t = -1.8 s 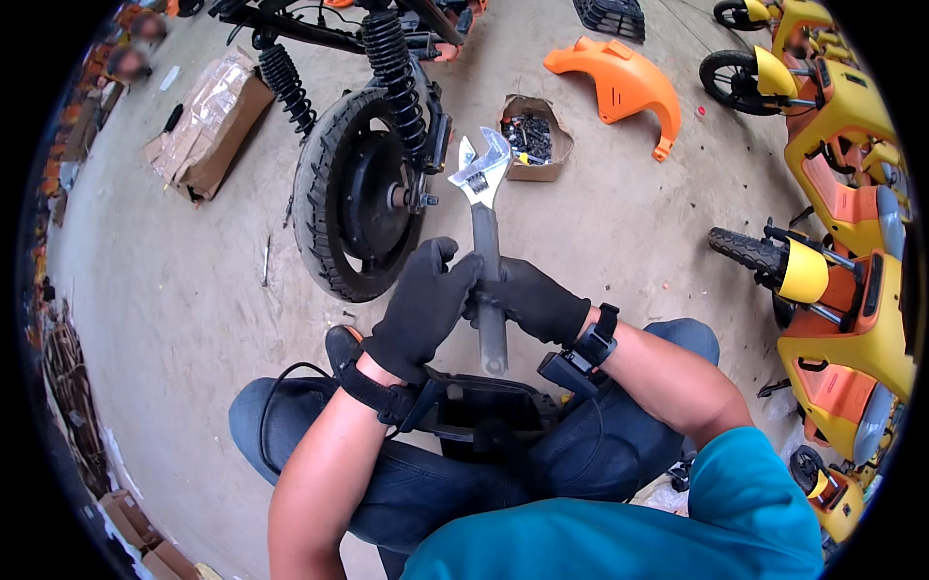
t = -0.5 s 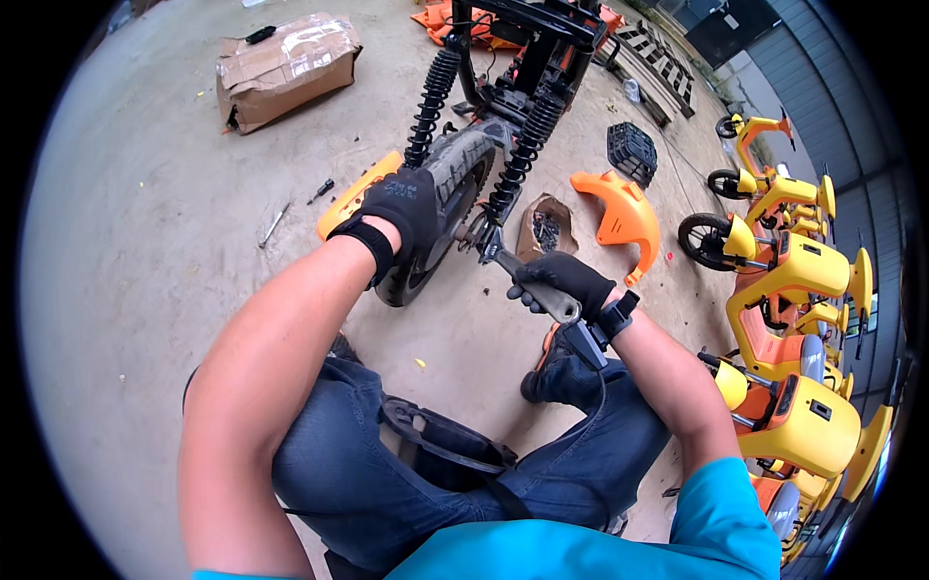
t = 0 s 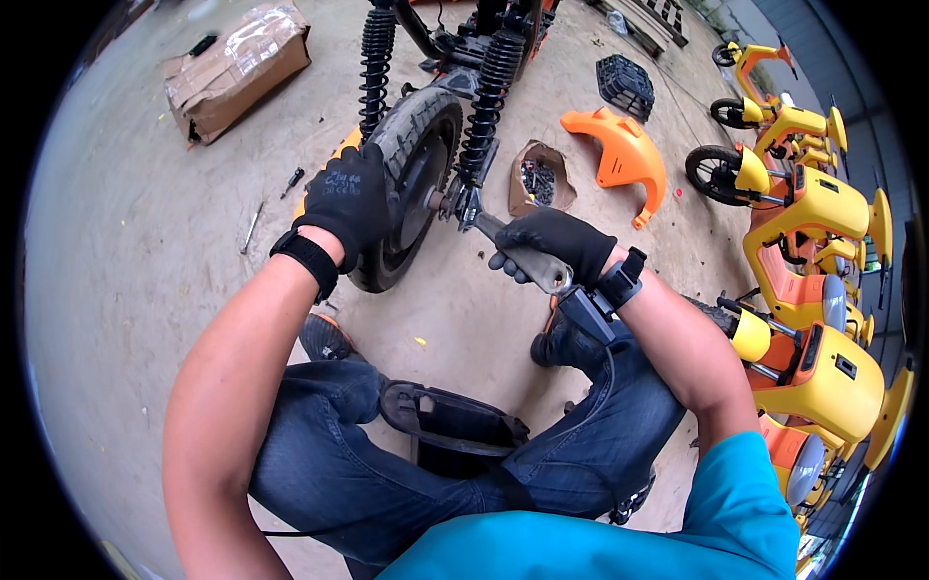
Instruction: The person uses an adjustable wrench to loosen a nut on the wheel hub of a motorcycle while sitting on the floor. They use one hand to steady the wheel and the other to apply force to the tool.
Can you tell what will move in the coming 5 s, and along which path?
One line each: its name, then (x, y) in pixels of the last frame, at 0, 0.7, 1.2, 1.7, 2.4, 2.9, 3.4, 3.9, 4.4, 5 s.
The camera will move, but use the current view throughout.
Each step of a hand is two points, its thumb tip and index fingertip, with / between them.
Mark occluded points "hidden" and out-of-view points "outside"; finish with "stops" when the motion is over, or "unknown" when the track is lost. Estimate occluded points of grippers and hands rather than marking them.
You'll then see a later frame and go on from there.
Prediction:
adjustable wrench with grey handle: (508, 242) (508, 234) (505, 238) (478, 261) (462, 243) (438, 273) (431, 272) (432, 273) (443, 279) (432, 253)
left hand: (387, 195)/(368, 159) (388, 194)/(370, 161) (389, 195)/(372, 158) (394, 193)/(373, 160) (360, 197)/(349, 160) (348, 187)/(334, 149) (344, 188)/(332, 149) (350, 189)/(328, 149) (351, 183)/(333, 140) (335, 174)/(322, 137)
right hand: (502, 233)/(497, 249) (506, 221)/(494, 234) (501, 223)/(492, 237) (471, 258)/(473, 273) (449, 238)/(453, 263) (434, 323)/(432, 312) (429, 325)/(423, 308) (434, 328)/(430, 315) (453, 323)/(449, 316) (424, 303)/(427, 290)

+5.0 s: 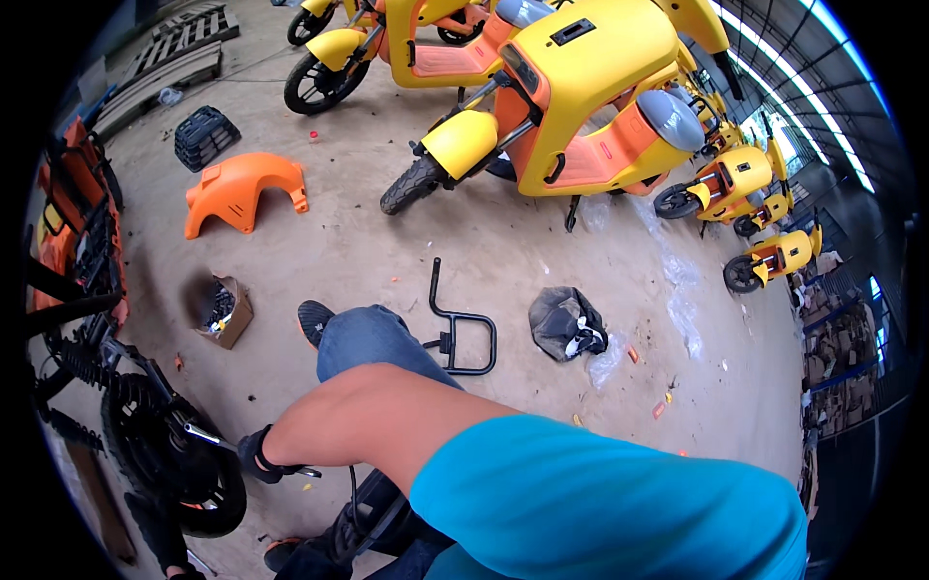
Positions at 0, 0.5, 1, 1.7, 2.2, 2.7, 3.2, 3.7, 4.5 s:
adjustable wrench with grey handle: (235, 448) (222, 440) (205, 426) (260, 414) (238, 421) (229, 425) (225, 426) (213, 442) (232, 448)
small metal axle nut: hidden hidden hidden (206, 414) (206, 414) (206, 414) (206, 414) (198, 421) (183, 440)
left hand: (158, 497)/(134, 489) (163, 485)/(143, 487) (170, 447)/(145, 443) (158, 472)/(123, 470) (164, 479)/(134, 479) stops
right hand: (273, 475)/(266, 464) (266, 463)/(260, 453) (263, 445)/(258, 435) (274, 434)/(279, 430) (243, 431)/(252, 432) (232, 435)/(243, 435) (225, 436)/(237, 439) (217, 454)/(232, 459) (242, 463)/(252, 460)

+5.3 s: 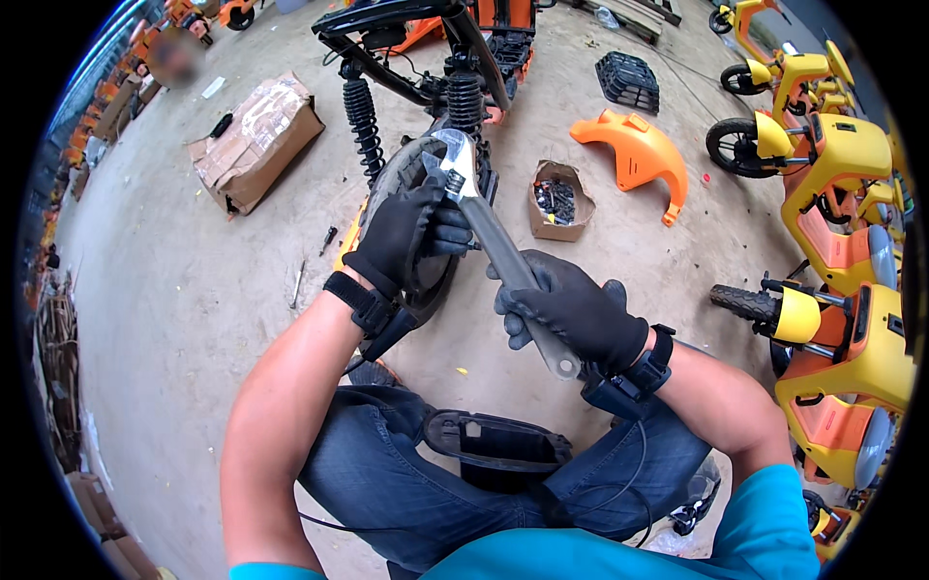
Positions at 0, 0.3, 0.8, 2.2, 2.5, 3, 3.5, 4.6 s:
adjustable wrench with grey handle: (502, 254) (500, 255) (502, 257) (519, 283) (517, 285) (479, 292) (456, 302) (481, 275)
left hand: (440, 181)/(460, 203) (445, 186)/(458, 202) (452, 197)/(459, 207) (396, 205)/(375, 185) (398, 204)/(377, 183) (397, 205)/(376, 184) (404, 209)/(385, 180) (395, 220)/(379, 194)
right hand: (509, 296)/(494, 276) (506, 300)/(493, 279) (507, 303)/(492, 280) (516, 287)/(521, 301) (513, 288)/(518, 302) (461, 302)/(470, 317) (441, 318)/(452, 324) (473, 286)/(481, 285)

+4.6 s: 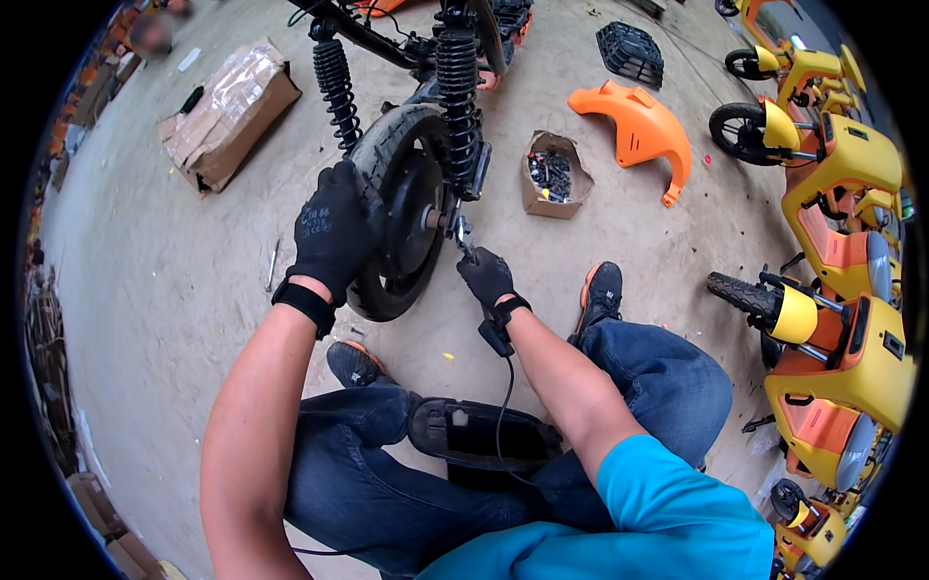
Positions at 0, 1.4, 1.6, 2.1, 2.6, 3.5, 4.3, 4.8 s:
adjustable wrench with grey handle: (470, 254) (488, 297) (511, 267) (479, 272) (465, 300) (478, 313) (499, 292) (505, 272)
right hand: (461, 266)/(470, 265) (480, 250)/(455, 271) (496, 227)/(464, 255) (472, 228)/(450, 255) (453, 294)/(464, 292) (480, 269)/(460, 279) (485, 246)/(465, 264) (486, 235)/(468, 262)

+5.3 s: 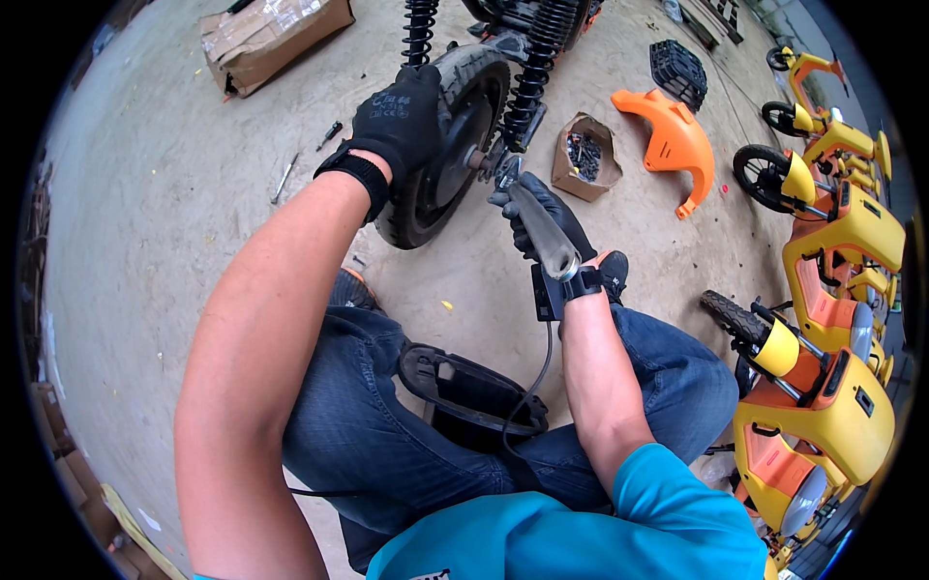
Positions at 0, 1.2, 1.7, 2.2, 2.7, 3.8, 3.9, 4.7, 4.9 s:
adjustable wrench with grey handle: (533, 217) (494, 224) (497, 232) (493, 261) (509, 264) (483, 248) (493, 252) (492, 284) (492, 284)
right hand: (531, 174)/(500, 194) (482, 215)/(487, 215) (486, 219)/(488, 223) (505, 216)/(489, 227) (515, 204)/(493, 213) (481, 219)/(481, 228) (485, 234)/(492, 238) (526, 163)/(508, 188) (516, 162)/(500, 182)

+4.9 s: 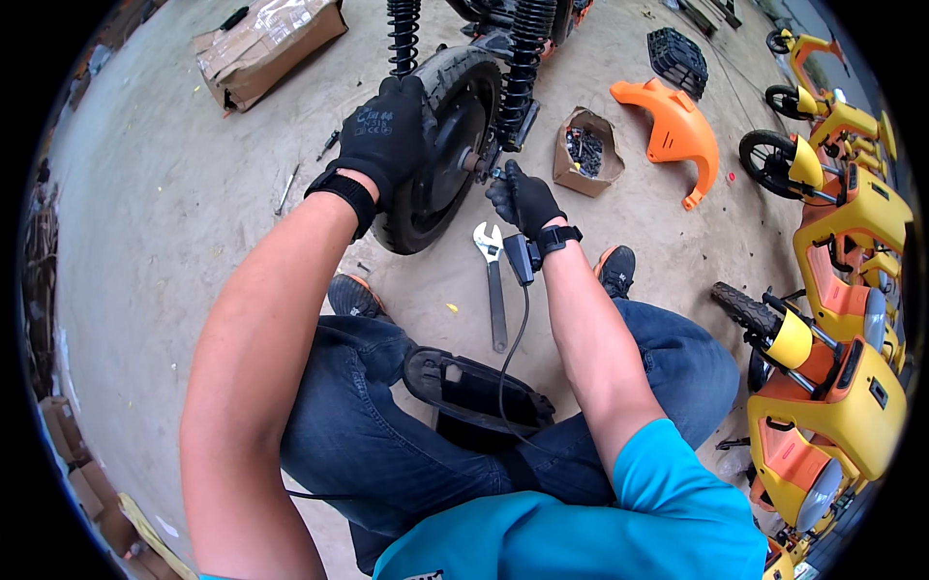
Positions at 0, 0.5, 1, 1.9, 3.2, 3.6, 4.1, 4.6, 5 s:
adjustable wrench with grey handle: (495, 287) (495, 287) (495, 287) (495, 287) (495, 287) (494, 283) (478, 274) (459, 289) (486, 267)
right hand: (511, 161)/(497, 183) (504, 167)/(490, 179) (497, 166)/(492, 176) (500, 167)/(491, 177) (518, 175)/(505, 194) (488, 303)/(505, 291) (476, 271)/(472, 279) (469, 285)/(455, 273) (502, 265)/(485, 259)

